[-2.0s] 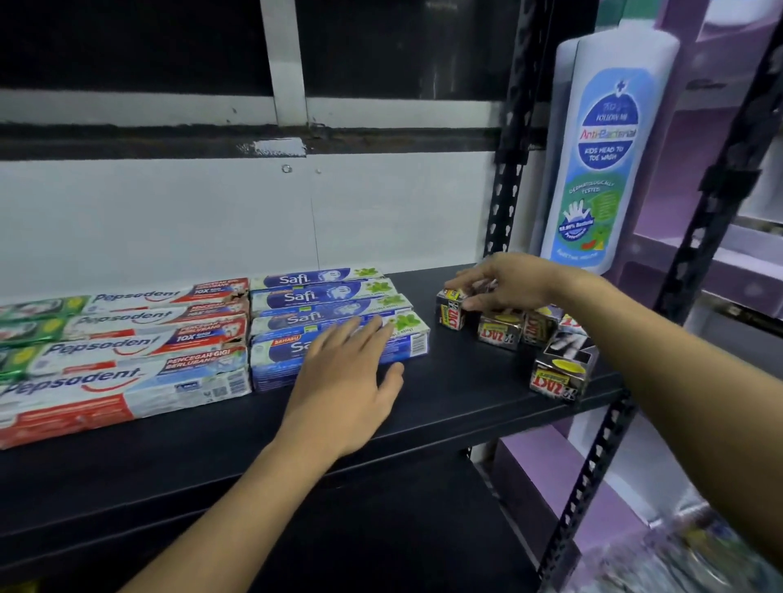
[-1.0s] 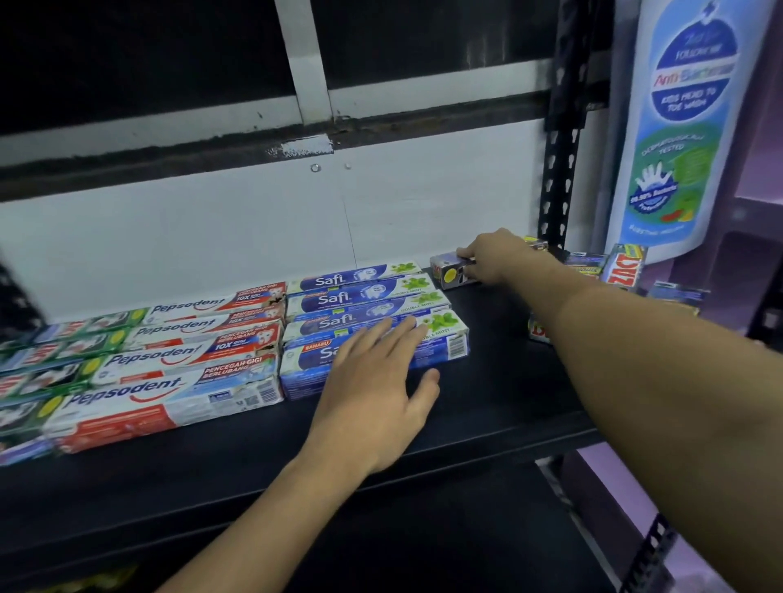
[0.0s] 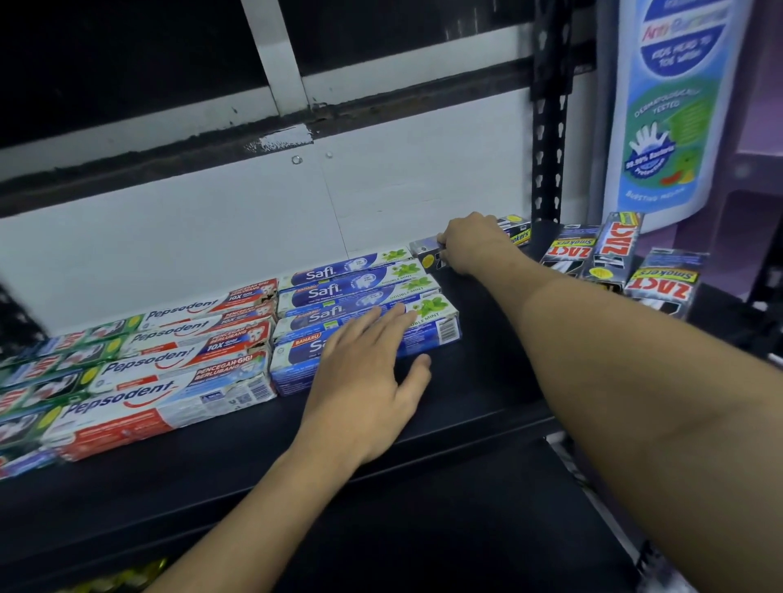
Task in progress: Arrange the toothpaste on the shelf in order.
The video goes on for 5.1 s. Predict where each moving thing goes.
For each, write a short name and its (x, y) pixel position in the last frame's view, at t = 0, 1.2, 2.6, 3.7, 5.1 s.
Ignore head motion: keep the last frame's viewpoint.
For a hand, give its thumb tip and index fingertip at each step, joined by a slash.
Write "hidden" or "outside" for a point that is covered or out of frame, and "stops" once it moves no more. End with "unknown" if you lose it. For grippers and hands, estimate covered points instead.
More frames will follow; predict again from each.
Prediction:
black ZACT toothpaste box: (568, 253) (544, 292) (496, 342) (504, 246) (491, 257)
right hand: (450, 249)/(451, 242) (523, 284)/(526, 276) (486, 373)/(514, 357) (566, 241)/(519, 226) (478, 263)/(456, 247)

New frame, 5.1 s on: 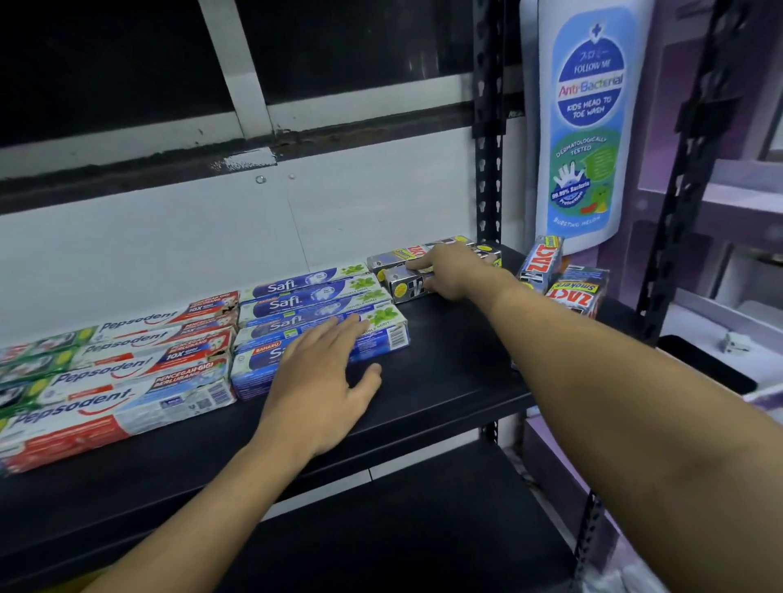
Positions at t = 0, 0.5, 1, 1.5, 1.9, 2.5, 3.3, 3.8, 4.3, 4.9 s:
black ZACT toothpaste box: (540, 264) (540, 264) (540, 264) (540, 264) (540, 264) (540, 264) (484, 310) (453, 353) (462, 358) (462, 355)
right hand: (427, 278)/(408, 263) (417, 281)/(400, 265) (423, 280)/(402, 266) (423, 275)/(404, 260) (431, 270)/(430, 233) (529, 297)/(533, 272) (472, 320)/(469, 306) (485, 398)/(487, 364) (455, 400)/(475, 356) (491, 378)/(448, 341)

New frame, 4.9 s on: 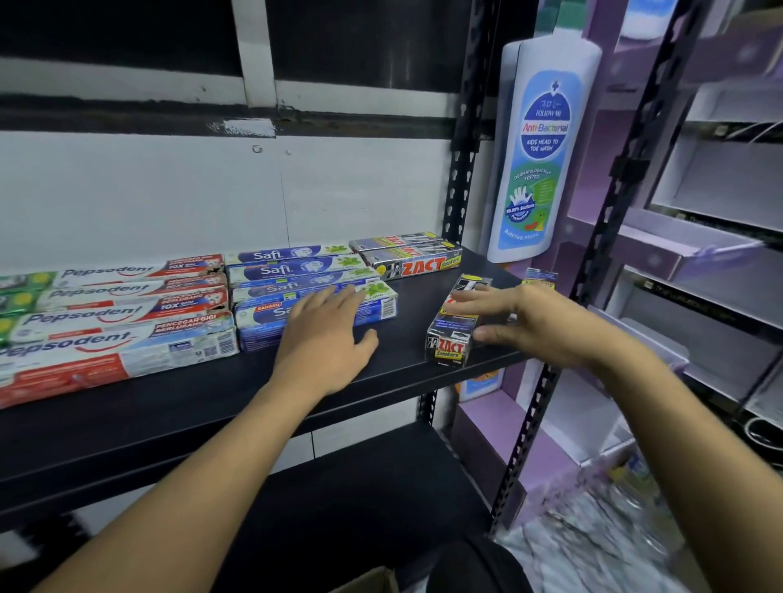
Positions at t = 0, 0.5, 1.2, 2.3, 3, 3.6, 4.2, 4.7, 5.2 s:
black ZACT toothpaste box: (459, 318) (456, 295) (436, 280) (427, 274) stops
black ZACT toothpaste box: (533, 293) (533, 293) (533, 293) (533, 293) (535, 305) (516, 311) (533, 316) (515, 319) (502, 310)
right hand: (476, 339)/(444, 309) (450, 309)/(449, 284) (431, 282)/(421, 261) (427, 273)/(418, 255) (536, 310)/(517, 287) (465, 332)/(476, 300) (513, 346)/(522, 324) (570, 332)/(558, 315) (499, 319)/(519, 292)

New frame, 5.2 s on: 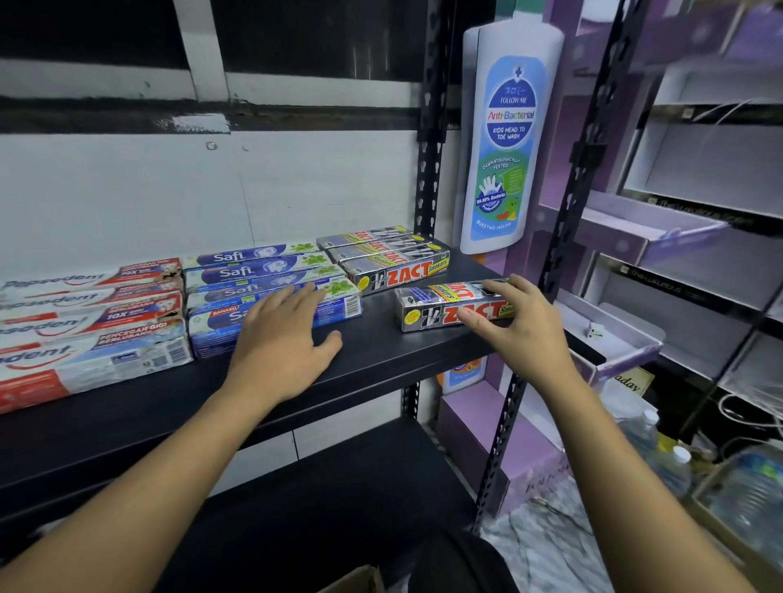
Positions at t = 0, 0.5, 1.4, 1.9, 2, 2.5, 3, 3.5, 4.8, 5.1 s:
black ZACT toothpaste box: (458, 304) (439, 295) (417, 280) stops
left hand: (342, 324)/(321, 280) (342, 323)/(323, 279) (332, 294)/(329, 271) (346, 276)/(359, 267) (347, 275)/(360, 268) (348, 275)/(362, 269) (319, 241)/(324, 241) (312, 243)/(328, 241) (289, 325)/(290, 285) (285, 327)/(292, 292)
right hand: (463, 313)/(484, 284) (428, 308)/(431, 269) (399, 292)/(403, 260) stops

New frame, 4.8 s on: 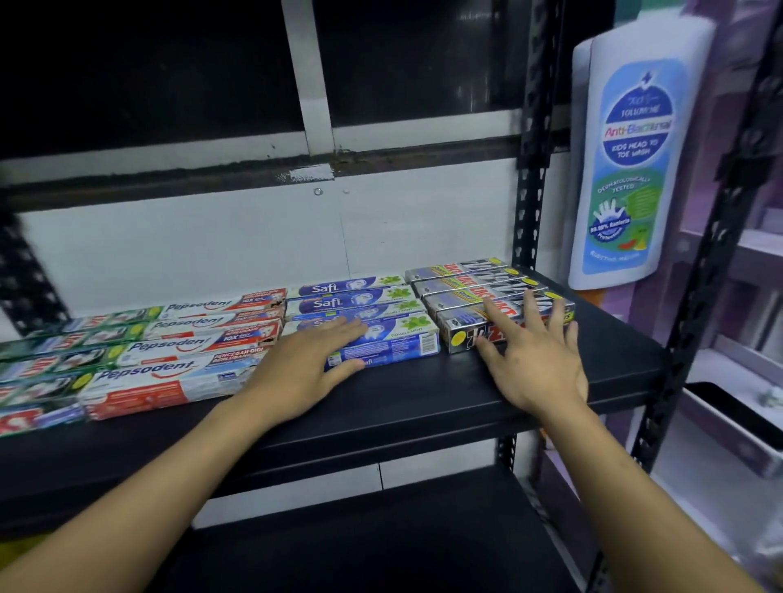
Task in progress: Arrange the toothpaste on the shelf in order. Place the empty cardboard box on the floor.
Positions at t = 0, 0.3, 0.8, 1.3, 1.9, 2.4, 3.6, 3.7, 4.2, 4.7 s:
left hand: (363, 361)/(368, 320) (359, 362)/(369, 328) (367, 358)/(373, 324) (380, 344)/(382, 314) (378, 395)/(375, 349) outside outside outside outside outside/(425, 583)
right hand: (480, 333)/(489, 295) (483, 332)/(489, 295) (484, 332)/(491, 294) (485, 331)/(492, 295) (481, 351)/(490, 312) outside/(359, 583) outside outside outside/(550, 588) outside

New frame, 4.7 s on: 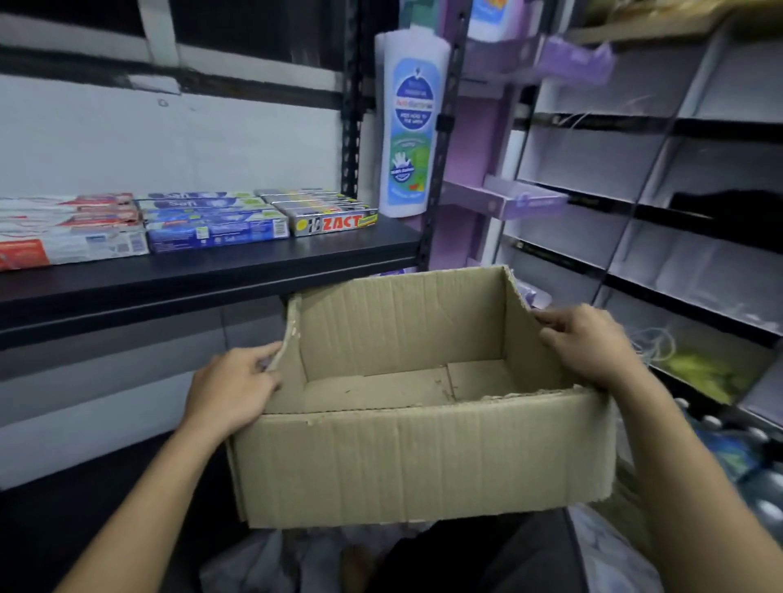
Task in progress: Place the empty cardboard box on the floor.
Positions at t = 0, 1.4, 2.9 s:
open brown cardboard box: (416, 397) (555, 524) (473, 476)
left hand: (278, 375)/(287, 342) (453, 453)/(467, 436) (421, 489)/(392, 455)
right hand: (547, 333)/(523, 314) outside/(692, 584) (533, 542)/(556, 533)

